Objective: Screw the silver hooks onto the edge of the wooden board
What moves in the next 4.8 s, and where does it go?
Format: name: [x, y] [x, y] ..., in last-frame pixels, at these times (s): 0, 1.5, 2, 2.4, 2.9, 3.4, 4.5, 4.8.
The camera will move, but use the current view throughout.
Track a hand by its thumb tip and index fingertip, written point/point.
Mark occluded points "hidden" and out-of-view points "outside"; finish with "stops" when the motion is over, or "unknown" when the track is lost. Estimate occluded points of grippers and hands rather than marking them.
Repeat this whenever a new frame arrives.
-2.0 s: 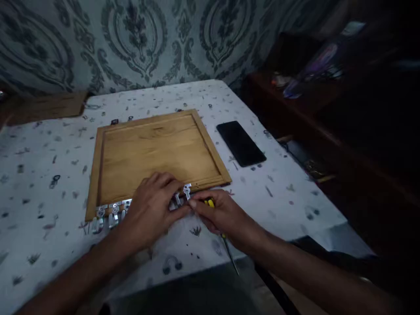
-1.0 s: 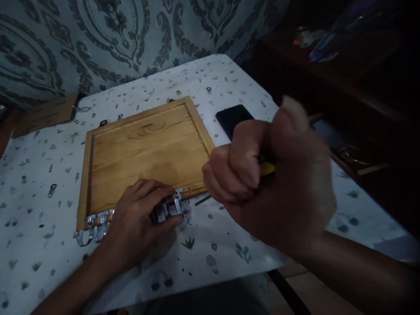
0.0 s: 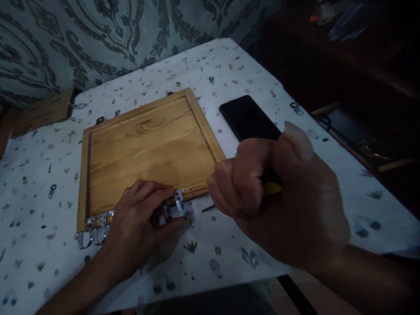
yellow and black screwdriver: hidden [192, 175] [183, 180] [170, 182] [170, 184] hidden [174, 171] [171, 170]
left hand: [180, 212]/[176, 191] [182, 215]/[176, 197] [182, 215]/[176, 197] [182, 213]/[175, 199] [181, 221]/[170, 194] [182, 221]/[170, 198] [182, 214]/[175, 200] [184, 214]/[174, 197]

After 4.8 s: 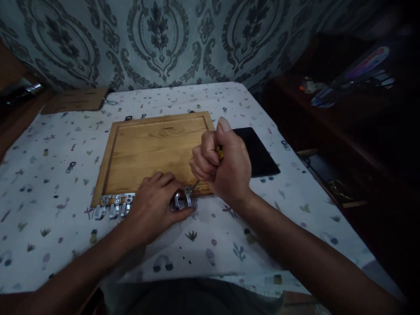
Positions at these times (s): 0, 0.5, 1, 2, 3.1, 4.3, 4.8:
yellow and black screwdriver: [220, 153] [218, 152] [226, 160] [243, 161] [243, 160] hidden hidden
right hand: [228, 99]/[220, 162] [231, 97]/[220, 162] [232, 113]/[229, 176] [248, 116]/[240, 180] [243, 115]/[240, 178] unknown

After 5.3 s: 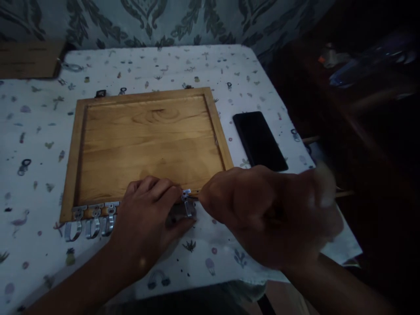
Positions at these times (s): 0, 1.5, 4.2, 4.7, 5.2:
yellow and black screwdriver: [269, 213] [283, 202] [272, 200] hidden hidden
left hand: [187, 214]/[178, 200] [188, 215]/[182, 195] [69, 89]/[60, 81] [100, 128]/[93, 125] [187, 201]/[185, 204]

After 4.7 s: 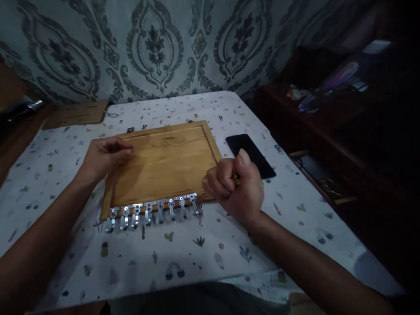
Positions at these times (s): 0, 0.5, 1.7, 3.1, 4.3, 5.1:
yellow and black screwdriver: [236, 179] [240, 182] hidden hidden [243, 188] [236, 181]
left hand: [134, 150]/[130, 149] [195, 198]/[194, 202] [198, 197]/[189, 202] [203, 198]/[199, 204] [183, 187]/[180, 187] [106, 131]/[101, 126]
right hand: [234, 148]/[237, 190] [246, 145]/[237, 194] [245, 151]/[247, 199] [238, 154]/[244, 199] [238, 154]/[237, 204] [239, 152]/[232, 194]

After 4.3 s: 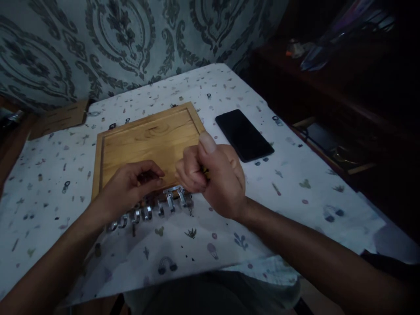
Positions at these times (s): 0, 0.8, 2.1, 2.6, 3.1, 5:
yellow and black screwdriver: [206, 173] [199, 167] [196, 171] [197, 170] [203, 167] hidden
left hand: [162, 180]/[162, 180] [87, 132]/[82, 129] [89, 128]/[83, 126] [86, 126]/[83, 125] [167, 177]/[164, 184] [183, 179]/[178, 191]
right hand: [192, 132]/[205, 193] [190, 128]/[203, 182] [181, 126]/[208, 182] [188, 123]/[209, 182] [190, 127]/[207, 186] [197, 128]/[209, 191]

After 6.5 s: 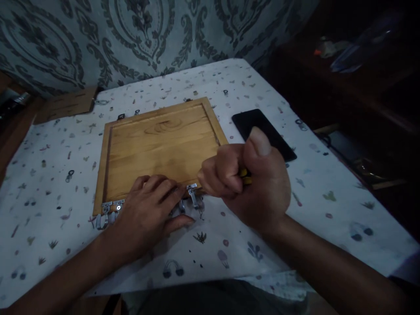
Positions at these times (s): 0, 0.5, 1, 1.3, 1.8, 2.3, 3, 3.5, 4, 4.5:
yellow and black screwdriver: [245, 176] [238, 179] [239, 180] [237, 178] [233, 173] [209, 173] [178, 182] [185, 187] [197, 183] [194, 175]
left hand: [193, 217]/[186, 191] [199, 205]/[187, 194] [199, 204]/[186, 196] [199, 204]/[186, 197] [198, 203]/[186, 198] [199, 204]/[184, 200] stops
right hand: [239, 116]/[244, 195] [234, 128]/[245, 197] unknown

